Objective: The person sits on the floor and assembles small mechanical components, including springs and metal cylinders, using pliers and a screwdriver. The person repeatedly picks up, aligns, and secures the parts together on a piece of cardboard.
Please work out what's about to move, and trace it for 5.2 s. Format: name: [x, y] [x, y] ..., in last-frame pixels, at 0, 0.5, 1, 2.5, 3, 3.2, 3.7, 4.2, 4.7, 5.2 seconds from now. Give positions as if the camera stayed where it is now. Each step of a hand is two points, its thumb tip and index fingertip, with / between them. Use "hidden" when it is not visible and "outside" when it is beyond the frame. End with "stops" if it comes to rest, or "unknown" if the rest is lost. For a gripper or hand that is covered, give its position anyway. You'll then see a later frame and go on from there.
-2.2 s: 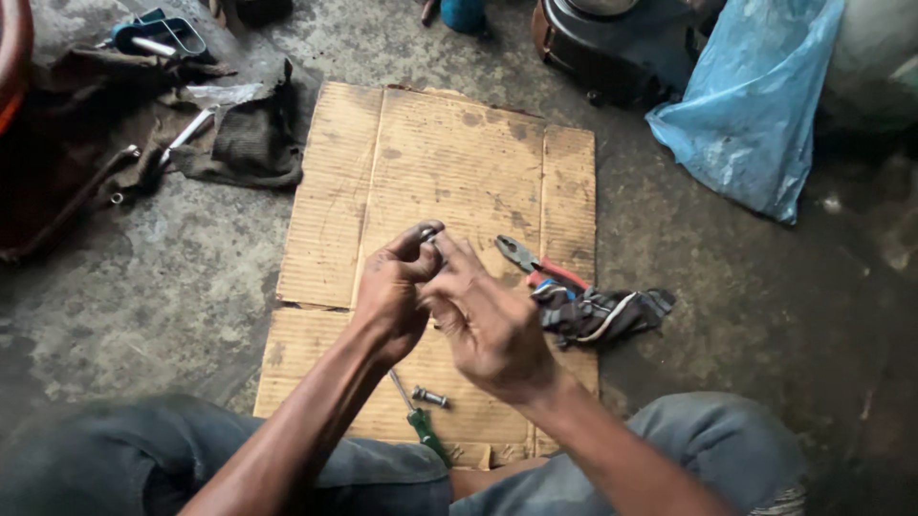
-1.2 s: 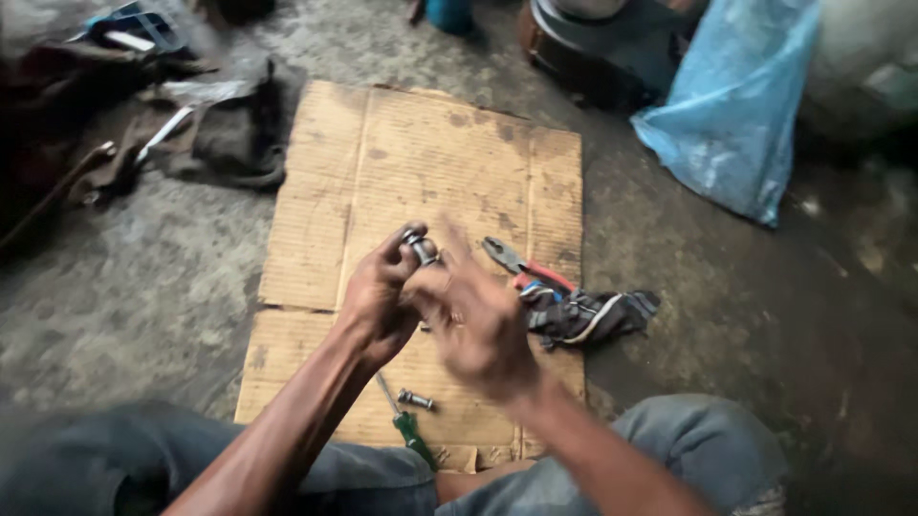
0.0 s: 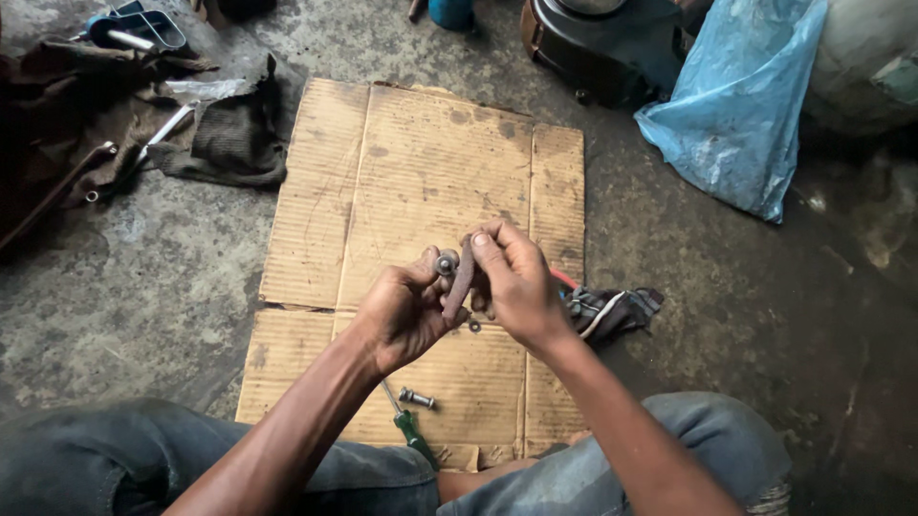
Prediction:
small metal piston: [445, 267] [449, 261] [454, 266] [425, 279] hidden hidden hidden hidden hidden hidden
folded brown sandpaper strip: [459, 281] [456, 293] [462, 278] [459, 296] hidden hidden hidden hidden [421, 276] [442, 259]
left hand: [435, 253]/[447, 264] [436, 247]/[456, 267] [441, 247]/[459, 274] [433, 253]/[416, 292] [451, 269]/[439, 296] [440, 253]/[437, 298] [437, 240]/[435, 280] [425, 222]/[414, 274] [415, 212]/[413, 266] [424, 221]/[405, 275]
right hand: [477, 234]/[465, 248] [468, 247]/[469, 258] [479, 227]/[474, 241] [463, 251]/[461, 258] [445, 285]/[428, 272] [450, 288]/[431, 275] [448, 304]/[427, 297] [430, 286]/[416, 288] [424, 322]/[413, 318] [422, 322]/[400, 318]

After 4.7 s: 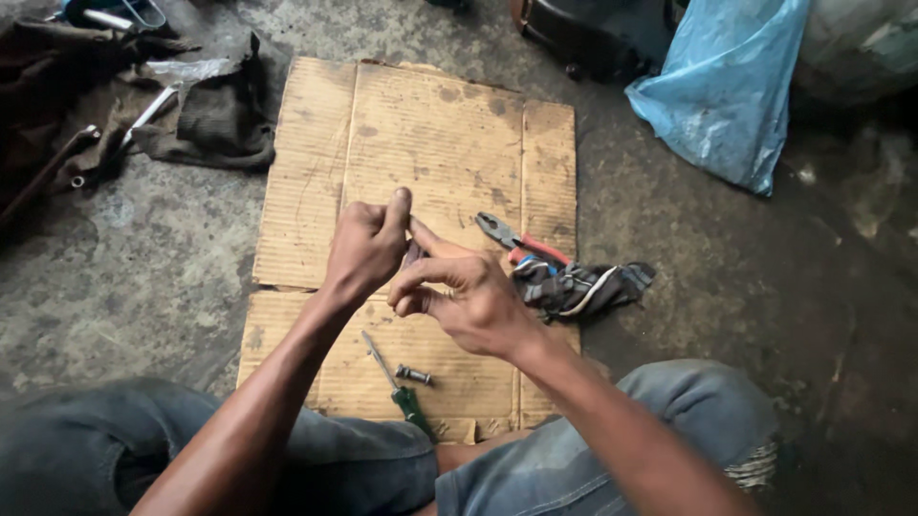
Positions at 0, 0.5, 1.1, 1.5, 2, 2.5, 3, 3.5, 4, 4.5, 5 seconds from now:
small metal piston: hidden hidden hidden hidden hidden hidden hidden [410, 259] [395, 246] [413, 251] [403, 242]
folded brown sandpaper strip: [413, 254] [434, 236] [428, 244] [426, 255] [424, 268] [440, 256] [439, 248] [452, 228] [463, 209] [419, 236] [417, 242]
left hand: [406, 191]/[405, 246] [415, 200]/[398, 256] [417, 202]/[402, 257] [425, 212]/[401, 260] [424, 208]/[411, 253] [426, 215]/[403, 261] [430, 216]/[410, 267] [427, 214]/[407, 261] [418, 208]/[389, 261] [424, 223]/[438, 241] [406, 206]/[414, 235]
right hand: [417, 299]/[406, 295] [415, 299]/[393, 294] [435, 282]/[413, 284] [441, 283]/[412, 285] [420, 311]/[407, 307] [430, 299]/[408, 293] [447, 281]/[416, 286] [501, 206]/[497, 195] [487, 200]/[481, 211] [429, 229]/[423, 219] [419, 255]/[417, 236]

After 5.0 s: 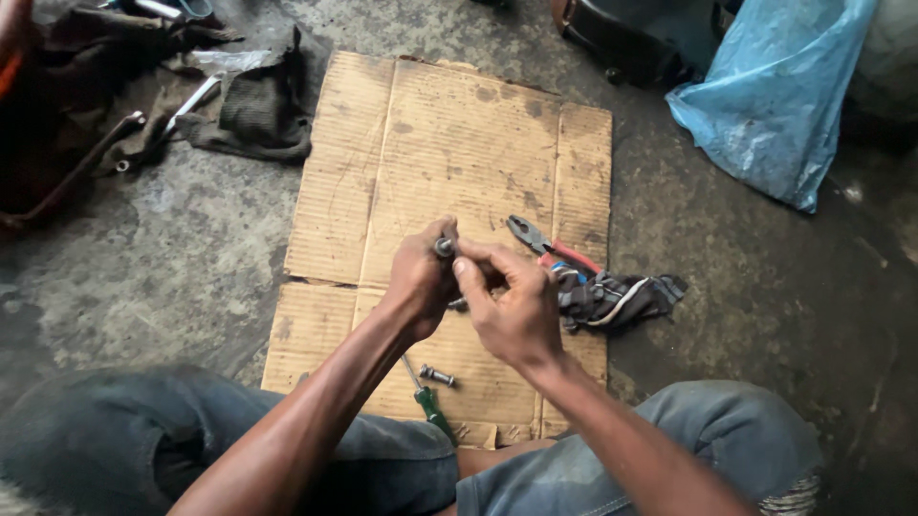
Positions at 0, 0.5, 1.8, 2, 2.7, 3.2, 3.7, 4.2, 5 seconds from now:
folded brown sandpaper strip: [461, 250] [458, 255] [456, 252] [450, 265] [464, 230] [467, 262] [480, 251] [468, 247] [483, 247]
left hand: [448, 211]/[455, 241] [444, 215]/[456, 245] [429, 217]/[457, 251] [414, 201]/[432, 251] [441, 200]/[444, 246] [447, 201]/[447, 249] [467, 217]/[460, 263] [460, 214]/[457, 257] [463, 216]/[451, 261]
right hand: [464, 263]/[462, 243] [463, 272]/[460, 249] [459, 263]/[453, 246] [455, 282]/[448, 262] [473, 257]/[465, 231] [465, 258]/[463, 230] [483, 227]/[487, 233] [478, 232]/[485, 237] [475, 243]/[485, 249]

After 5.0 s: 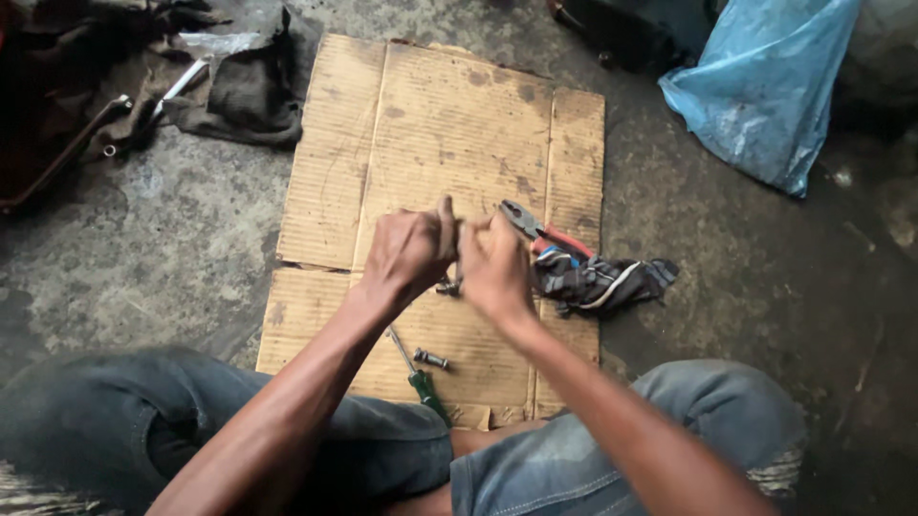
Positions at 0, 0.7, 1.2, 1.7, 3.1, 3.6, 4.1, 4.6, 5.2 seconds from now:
small metal piston: hidden [449, 242] [449, 240] [448, 242] hidden hidden [417, 228] [428, 238] [431, 232]
folded brown sandpaper strip: [472, 232] [488, 232] hidden hidden hidden hidden [469, 244] [441, 267] [455, 251]
left hand: [453, 200]/[441, 246] [450, 197]/[434, 250] [454, 202]/[439, 255] [451, 201]/[441, 253] [447, 189]/[444, 219] [446, 189]/[441, 214] [435, 192]/[437, 206] [437, 223]/[456, 223] [444, 213]/[448, 206]
right hand: [466, 228]/[475, 235] [479, 226]/[477, 216] [471, 262]/[443, 263] [476, 231]/[456, 230] [481, 244]/[453, 235] [474, 237]/[451, 230] [476, 221]/[475, 219] [442, 237]/[448, 228] [469, 222]/[460, 226]

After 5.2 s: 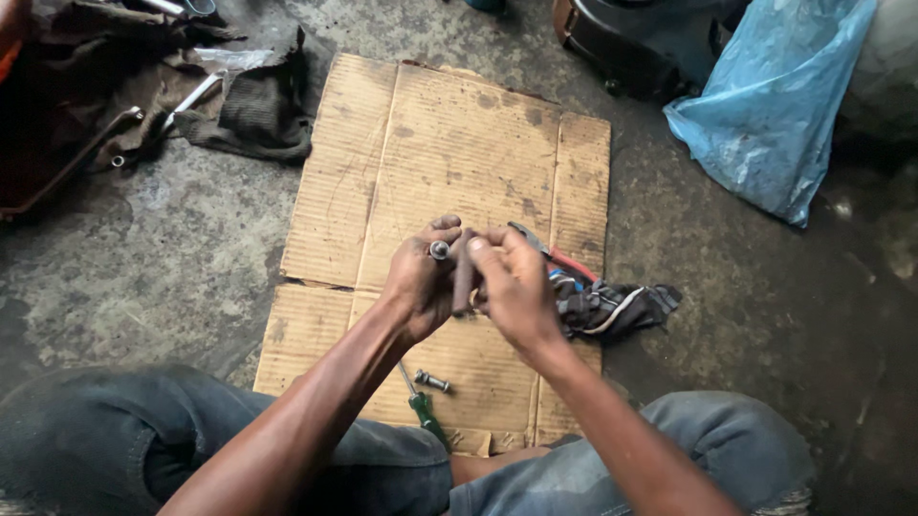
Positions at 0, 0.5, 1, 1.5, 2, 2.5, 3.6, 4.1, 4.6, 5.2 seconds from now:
small metal piston: [438, 251] [450, 264] [459, 269] [448, 261] [455, 272] [465, 256] [475, 261] [461, 248] stops
folded brown sandpaper strip: [462, 272] [462, 286] [468, 269] [457, 277] [499, 242] [513, 237] [476, 248] [475, 269] [467, 270] [519, 237]
left hand: [451, 232]/[455, 225] [466, 229]/[470, 228] [469, 243]/[468, 239] [455, 235]/[449, 224] [481, 253]/[485, 245] [456, 232]/[463, 244] [467, 266]/[475, 258] [476, 255]/[483, 259] [475, 249]/[472, 254] [464, 257]/[463, 248]
right hand: [478, 244]/[467, 247] [461, 240]/[463, 239] [473, 239]/[476, 238] [470, 248]/[476, 248] [511, 207]/[517, 206] [522, 211]/[522, 213] [486, 245]/[481, 237] [520, 261]/[472, 258] [510, 250]/[469, 256] [521, 220]/[517, 216]

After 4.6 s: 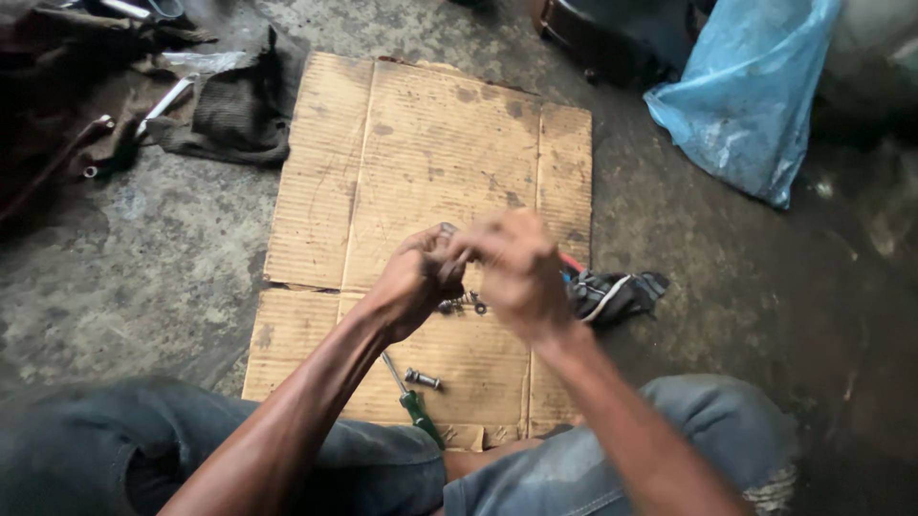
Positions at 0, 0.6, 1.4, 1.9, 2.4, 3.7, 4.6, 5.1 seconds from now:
small metal piston: [448, 246] [450, 249] [450, 253] [451, 256] [454, 254] [472, 254] [400, 223] [391, 257]
folded brown sandpaper strip: [452, 265] [505, 231] [508, 232] [510, 233] hidden [481, 243] [517, 340] [550, 382]
left hand: [461, 244]/[458, 249] [449, 253]/[448, 243] [456, 260]/[469, 252] [452, 248]/[447, 250] [447, 261]/[457, 239] [479, 268]/[479, 252] [403, 223]/[402, 209] [382, 246]/[388, 249]
right hand: [494, 243]/[454, 251] [506, 213]/[502, 210] [488, 264]/[457, 261] [534, 227]/[520, 222] [474, 241]/[468, 236] [503, 228]/[485, 226] [515, 327]/[514, 313] [500, 324]/[508, 311]

